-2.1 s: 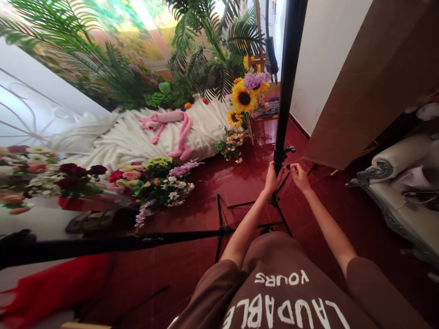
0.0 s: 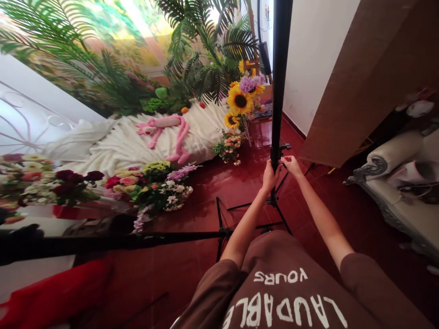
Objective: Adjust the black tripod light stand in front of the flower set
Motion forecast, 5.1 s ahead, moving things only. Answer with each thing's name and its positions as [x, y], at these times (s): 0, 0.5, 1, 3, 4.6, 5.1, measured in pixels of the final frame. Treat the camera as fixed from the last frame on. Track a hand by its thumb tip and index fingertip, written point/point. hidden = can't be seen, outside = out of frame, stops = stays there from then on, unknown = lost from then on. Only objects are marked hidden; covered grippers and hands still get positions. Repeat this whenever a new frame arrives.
black tripod light stand: [130, 241] [130, 241] [130, 241] [90, 231] [112, 240] [112, 240]
left hand: [282, 165]/[276, 161] [204, 185]/[204, 182] [67, 270]/[118, 233] [57, 268]/[117, 237] [214, 223]/[213, 223] [266, 171]/[264, 166]
right hand: [281, 157]/[284, 158] [275, 176]/[276, 183] [173, 227]/[175, 241] [109, 262]/[125, 236] [220, 206]/[220, 207] [284, 161]/[283, 168]

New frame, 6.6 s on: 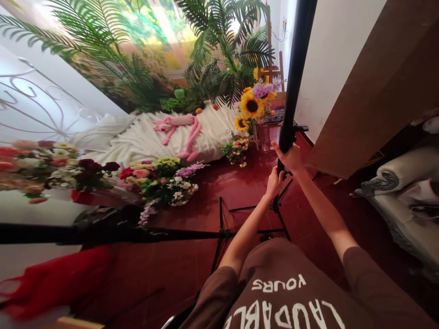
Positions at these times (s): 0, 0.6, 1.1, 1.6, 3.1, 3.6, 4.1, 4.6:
black tripod light stand: [285, 146] [285, 145] [284, 145] [284, 145] [279, 169] stops
black tripod light stand: [117, 235] [117, 235] [117, 235] [117, 235] [122, 230] [128, 231] [122, 233] [128, 226]
left hand: [283, 171]/[282, 168] [282, 171]/[282, 168] [282, 171]/[282, 169] [283, 171]/[282, 168] [140, 223]/[145, 225] [141, 234]/[150, 226] [137, 241]/[152, 230] [142, 239]/[153, 227]
right hand: [272, 144]/[277, 151] [292, 172]/[288, 167] [293, 169]/[292, 167] [290, 168]/[292, 167] [163, 241]/[148, 232] [166, 246]/[176, 239] [154, 245]/[175, 236] [110, 255]/[129, 244]

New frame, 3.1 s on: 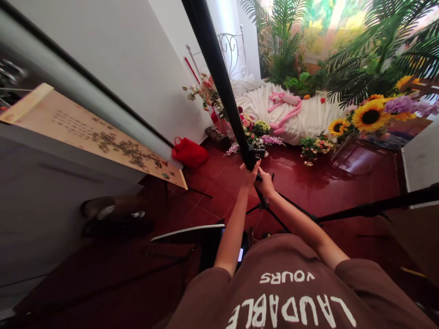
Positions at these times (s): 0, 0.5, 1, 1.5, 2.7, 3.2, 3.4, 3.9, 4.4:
black tripod light stand: [391, 204] [391, 204] [391, 204] [391, 204] [391, 204] [391, 204] [391, 204] [391, 204] [424, 193]
black tripod light stand: [248, 157] [252, 160] [249, 161] [251, 159] [248, 142] [248, 141] [249, 141] [250, 149] [250, 149]
left hand: [260, 161]/[258, 163] [258, 168]/[258, 167] [252, 170]/[257, 169] [252, 171]/[257, 168] [255, 165]/[259, 165] [255, 165]/[259, 165] [254, 170]/[257, 167] [291, 199]/[291, 197] [378, 208]/[379, 202]
right hand: [255, 180]/[252, 168] [260, 187]/[262, 186] [258, 181]/[268, 185] [241, 168]/[246, 168] [259, 189]/[269, 187] [261, 181]/[267, 187] [261, 182]/[264, 187] [311, 196]/[313, 196] [392, 218]/[386, 224]

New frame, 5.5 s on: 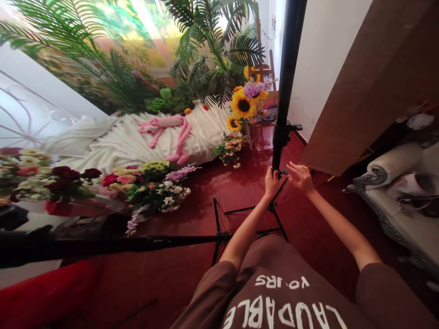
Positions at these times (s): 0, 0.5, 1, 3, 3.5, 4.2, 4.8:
black tripod light stand: [279, 143] [279, 146] [276, 158] stops
black tripod light stand: [96, 247] [96, 247] [96, 247] [96, 247] [38, 249] [13, 255] [66, 252]
left hand: [276, 169]/[278, 169] [277, 173]/[274, 167] [277, 176]/[275, 168] [181, 215]/[189, 211] [102, 258]/[133, 236] [113, 250]/[135, 239] [78, 273]/[121, 235]
right hand: [287, 174]/[286, 165] [268, 144]/[271, 147] [270, 170]/[275, 162] unknown

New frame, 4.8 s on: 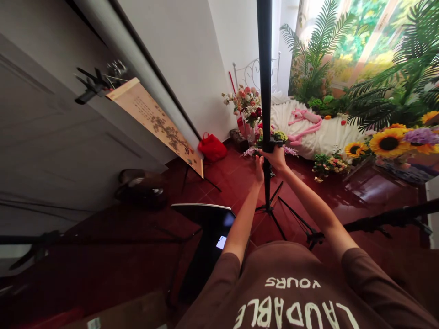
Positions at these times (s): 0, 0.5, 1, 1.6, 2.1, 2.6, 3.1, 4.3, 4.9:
black tripod light stand: [399, 217] [399, 217] [399, 217] [399, 217] [399, 217] [399, 217] [409, 213] outside outside
black tripod light stand: [267, 144] [267, 152] [267, 153] stops
left hand: [256, 155]/[271, 155] [258, 154]/[270, 155] [262, 155]/[270, 157] [261, 159]/[269, 161] [292, 200]/[292, 201] [376, 217]/[377, 214] [383, 222]/[382, 222] [431, 209]/[426, 215] [432, 209]/[427, 215]
right hand: [260, 150]/[267, 151] [269, 168]/[274, 162] [270, 170]/[271, 180] [271, 176]/[275, 174] [313, 205]/[316, 204] [385, 234]/[384, 242] [390, 232]/[383, 237] [394, 234]/[391, 231] [384, 230]/[389, 229]

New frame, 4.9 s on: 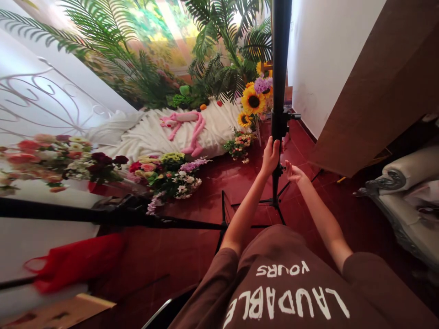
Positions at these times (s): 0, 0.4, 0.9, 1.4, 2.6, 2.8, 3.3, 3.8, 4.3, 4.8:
black tripod light stand: [278, 135] [280, 138] [240, 175] stops
black tripod light stand: [127, 218] [127, 218] [127, 218] [127, 218] [86, 211] [51, 206] [58, 203] [61, 203] [48, 213] [67, 213]
left hand: [276, 140]/[282, 143] [278, 142]/[283, 143] [216, 171]/[223, 172] [105, 247]/[123, 235] [71, 226]/[108, 214] [17, 226]/[75, 210] [18, 226]/[75, 212] [25, 227]/[84, 212] [77, 223]/[89, 216] [209, 182]/[215, 179]
right hand: [285, 165]/[285, 163] [290, 168]/[290, 162] [251, 189]/[252, 188] [179, 219]/[175, 225] [169, 227]/[173, 226] [166, 228]/[174, 226] [163, 219]/[160, 223] [164, 222]/[164, 217] [174, 221]/[168, 219] [238, 201]/[239, 201]

